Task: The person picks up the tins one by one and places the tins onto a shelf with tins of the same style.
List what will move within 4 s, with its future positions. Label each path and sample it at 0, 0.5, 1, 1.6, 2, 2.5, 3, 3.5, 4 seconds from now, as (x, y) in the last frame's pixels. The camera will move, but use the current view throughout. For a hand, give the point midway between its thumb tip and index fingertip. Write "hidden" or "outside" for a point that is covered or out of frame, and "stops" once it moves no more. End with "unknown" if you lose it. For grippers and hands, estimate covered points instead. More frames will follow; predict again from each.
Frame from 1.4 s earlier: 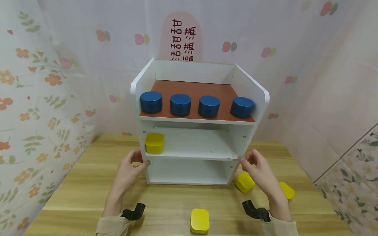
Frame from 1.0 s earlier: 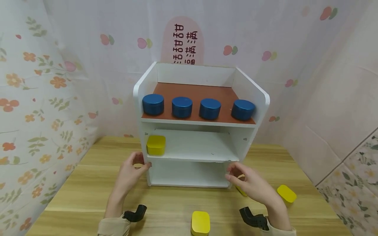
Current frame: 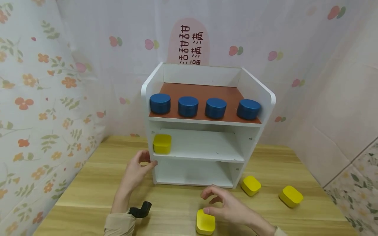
yellow square tin: (206, 222) (206, 222) (206, 222) (207, 222) (206, 217) (200, 202) (198, 184) (193, 162) (189, 146)
right hand: (205, 204) (205, 216) (206, 221) (206, 224) (205, 220) (200, 206) (197, 187) (193, 164) (188, 147)

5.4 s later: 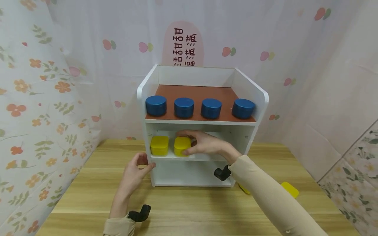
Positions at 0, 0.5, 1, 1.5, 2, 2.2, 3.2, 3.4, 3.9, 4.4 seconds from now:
yellow square tin: (244, 189) (244, 189) (244, 189) (244, 189) (244, 189) (244, 189) (247, 183) (247, 183) (246, 182) (248, 179)
right hand: (181, 144) (184, 136) (201, 141) (228, 157) (252, 167) (255, 168) (249, 180) (248, 181) (248, 181) (250, 178)

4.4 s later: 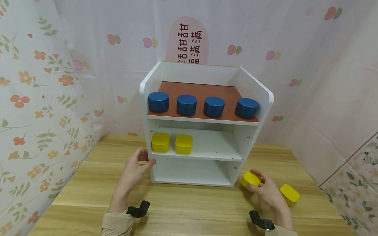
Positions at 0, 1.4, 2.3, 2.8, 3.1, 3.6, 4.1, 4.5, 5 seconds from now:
yellow square tin: (250, 180) (253, 171) (220, 155) (211, 147) (207, 145) stops
right hand: (251, 179) (251, 169) (218, 156) (210, 149) (206, 147) (204, 146) (204, 144) (202, 141) (214, 146)

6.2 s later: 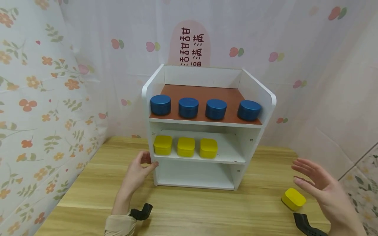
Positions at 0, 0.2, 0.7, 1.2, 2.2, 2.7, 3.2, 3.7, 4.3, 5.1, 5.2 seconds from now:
yellow square tin: (294, 199) (294, 199) (294, 199) (294, 199) (290, 196) (290, 195) (290, 186) (283, 179) (272, 173) (257, 171) (251, 171)
right hand: (300, 169) (305, 177) (315, 191) (305, 196) (293, 195) (292, 193) (293, 183) (287, 176) (276, 169) (259, 169) (253, 169)

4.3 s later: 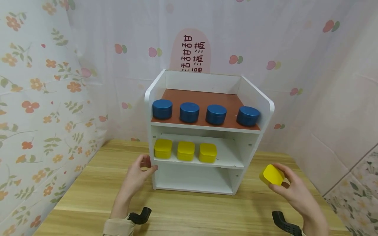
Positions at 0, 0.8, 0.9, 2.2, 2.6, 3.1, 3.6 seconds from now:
yellow square tin: (272, 176) (257, 173) (251, 173) (233, 163) (234, 159) (232, 156) (230, 155)
right hand: (274, 173) (258, 173) (252, 173) (233, 164) (234, 160) (233, 157) (235, 157)

